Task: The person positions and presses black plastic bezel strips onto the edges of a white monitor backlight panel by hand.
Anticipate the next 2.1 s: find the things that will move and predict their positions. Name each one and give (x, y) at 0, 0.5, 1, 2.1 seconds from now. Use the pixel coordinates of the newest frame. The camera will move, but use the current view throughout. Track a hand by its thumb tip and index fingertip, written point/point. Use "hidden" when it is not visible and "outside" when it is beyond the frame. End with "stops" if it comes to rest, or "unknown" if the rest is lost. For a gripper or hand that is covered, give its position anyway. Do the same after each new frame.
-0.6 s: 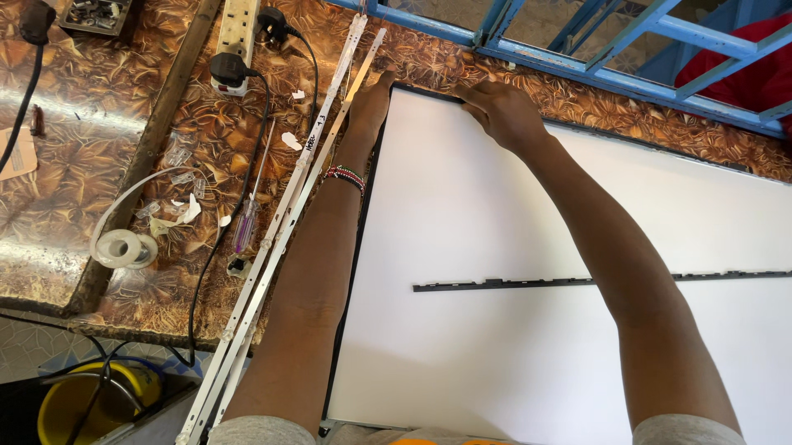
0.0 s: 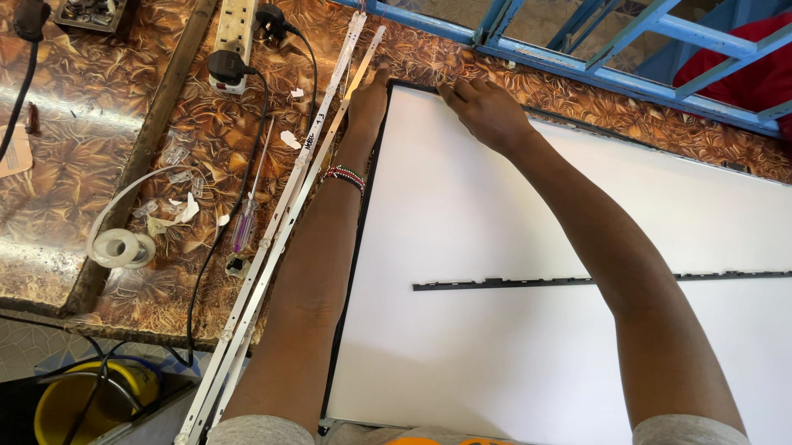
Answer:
left hand: (386, 62)/(379, 83) (382, 78)/(377, 89) (397, 94)/(393, 79) (398, 91)/(395, 74)

